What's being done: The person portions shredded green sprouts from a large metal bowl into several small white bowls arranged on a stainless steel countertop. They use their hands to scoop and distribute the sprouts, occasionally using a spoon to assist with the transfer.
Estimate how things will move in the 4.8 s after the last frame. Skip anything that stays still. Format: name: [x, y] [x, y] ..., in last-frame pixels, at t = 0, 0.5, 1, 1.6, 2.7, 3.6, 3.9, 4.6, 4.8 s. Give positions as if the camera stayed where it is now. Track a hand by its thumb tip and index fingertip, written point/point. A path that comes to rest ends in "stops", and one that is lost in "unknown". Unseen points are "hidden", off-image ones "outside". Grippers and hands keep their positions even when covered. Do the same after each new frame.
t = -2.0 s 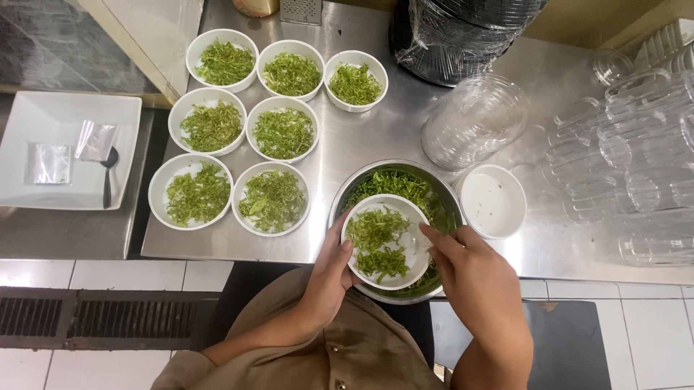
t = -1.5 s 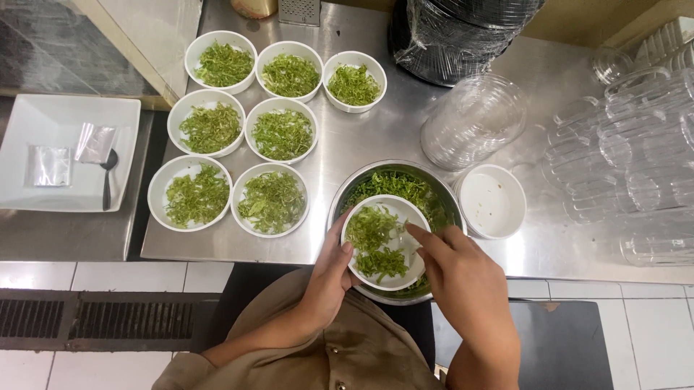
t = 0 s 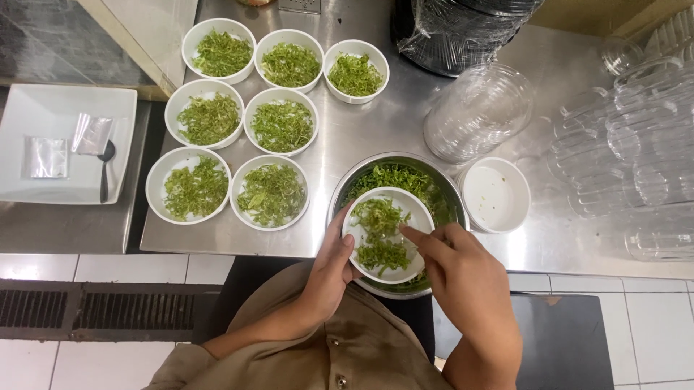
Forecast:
metal spoon: [399, 235] [390, 240] [395, 234] [396, 245] [396, 253] [402, 256] [398, 243] [395, 261] [384, 251]
right hand: [433, 253]/[404, 228] [411, 250]/[386, 227] [414, 243]/[396, 217] [422, 259]/[398, 236] [431, 263]/[400, 246] [437, 261]/[401, 248] [434, 252]/[398, 229] [434, 271]/[398, 252] [420, 258]/[386, 239]

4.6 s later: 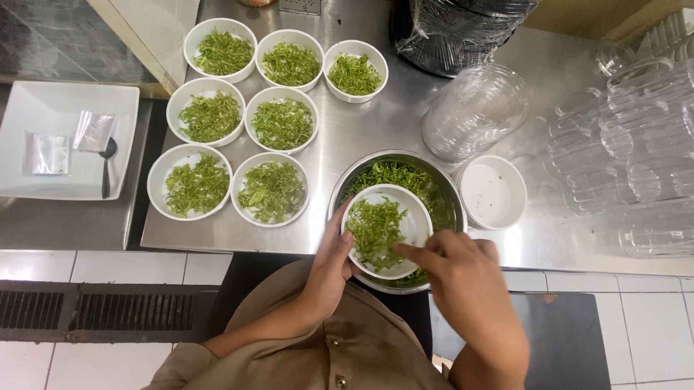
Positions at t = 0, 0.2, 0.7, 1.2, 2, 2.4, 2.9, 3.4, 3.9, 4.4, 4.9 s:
metal spoon: [395, 256] [384, 246] [397, 253] [400, 250] [408, 232] [412, 234] [408, 239] [403, 257] [420, 225] [415, 223] [423, 224]
right hand: [434, 265]/[398, 247] [419, 253]/[386, 234] [435, 260]/[401, 247] [428, 256]/[402, 239] [423, 242]/[408, 216] [427, 245]/[413, 221] [431, 252]/[411, 228] [422, 267]/[403, 246] [436, 236]/[424, 215] [430, 233]/[418, 208] [435, 235]/[422, 208]

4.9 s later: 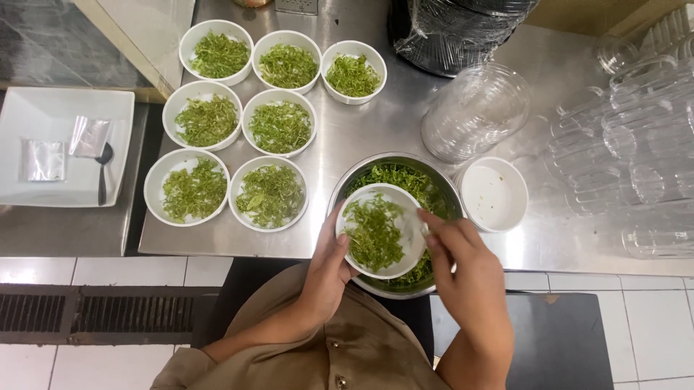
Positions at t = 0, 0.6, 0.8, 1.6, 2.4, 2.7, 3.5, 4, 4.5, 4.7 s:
small white bowl of sprouts: [382, 231] [366, 219] stops
metal spoon: [423, 229] hidden hidden [502, 277] [500, 282] [519, 294] [505, 289] [506, 283] [501, 277] [485, 276]
left hand: [346, 236]/[343, 204] [330, 233]/[322, 198] stops
right hand: [435, 240]/[421, 213] [417, 224]/[415, 212] [412, 236]/[411, 218] [419, 232]/[437, 234] [420, 234]/[432, 233] [437, 231]/[451, 225] [436, 229]/[437, 223] [460, 251]/[451, 237] [426, 232]/[443, 227] [401, 244]/[425, 236]

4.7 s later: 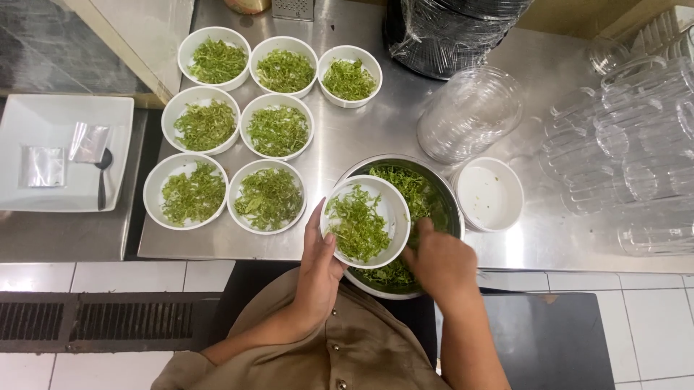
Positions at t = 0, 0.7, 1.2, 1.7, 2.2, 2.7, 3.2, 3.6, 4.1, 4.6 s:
small white bowl of sprouts: [365, 221] [365, 222] [366, 223] [367, 223] [364, 219] [378, 229] stops
metal spoon: [484, 275] [499, 275] [482, 273] [504, 277] [523, 285] [413, 224] [413, 219] [411, 221] [402, 220] [398, 217]
pinch of green sprouts: hidden hidden hidden [430, 224] [443, 219] [407, 211] [398, 218] hidden hidden hidden
left hand: [332, 236]/[323, 201] [331, 236]/[323, 202] [332, 236]/[326, 201] [333, 237]/[323, 202] [335, 240]/[319, 203] [347, 242]/[339, 204] stops
right hand: [400, 245]/[424, 237] [416, 228]/[433, 234] [408, 234]/[416, 226] [428, 230]/[433, 226] [451, 223]/[451, 221] [418, 221]/[419, 200] [420, 225]/[409, 197] [407, 229]/[411, 212] [400, 223]/[406, 221] [401, 224]/[399, 210]

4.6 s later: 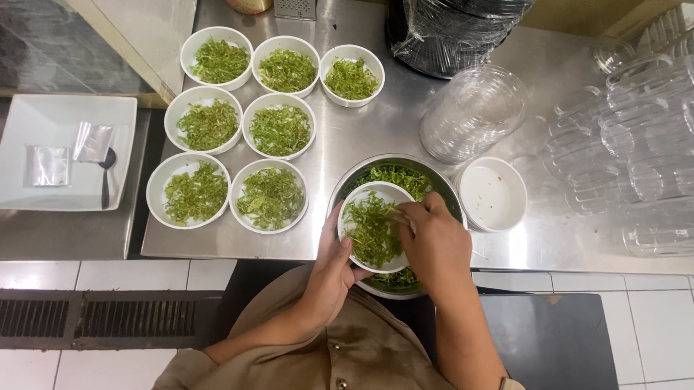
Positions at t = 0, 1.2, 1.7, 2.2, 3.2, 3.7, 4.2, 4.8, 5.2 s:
metal spoon: [399, 217] [403, 224] [410, 227] [411, 229] [454, 228] [428, 237] [420, 232] [411, 236] [409, 232]
right hand: [402, 223]/[401, 209] [415, 233]/[408, 211] [423, 239]/[418, 211] [406, 239]/[408, 206] [432, 231]/[434, 227] [414, 245]/[415, 241] [405, 235]/[409, 241] [398, 237]/[410, 232] [401, 240]/[403, 216]

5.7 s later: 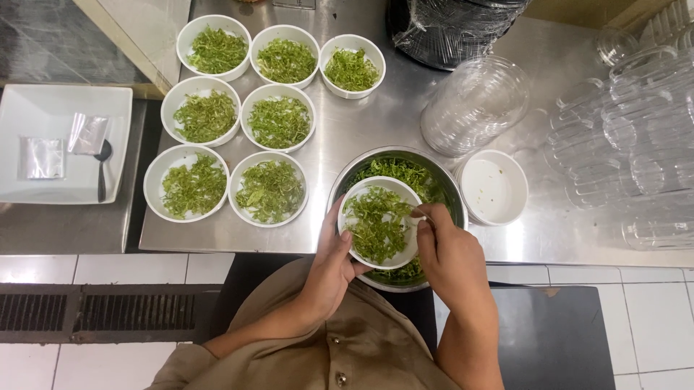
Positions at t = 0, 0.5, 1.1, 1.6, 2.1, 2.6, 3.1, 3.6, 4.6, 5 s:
metal spoon: [415, 221] [426, 221] [416, 226] [410, 236] [426, 237] [410, 228] [412, 231] [409, 233] [422, 229] [423, 245]
right hand: [425, 225]/[417, 216] [406, 224]/[439, 245] [422, 237]/[417, 214] [425, 248]/[415, 232] [451, 250]/[434, 232] [427, 238]/[411, 217] [438, 251]/[420, 229] [435, 246]/[414, 229] [452, 240]/[431, 224] [460, 258]/[429, 239]

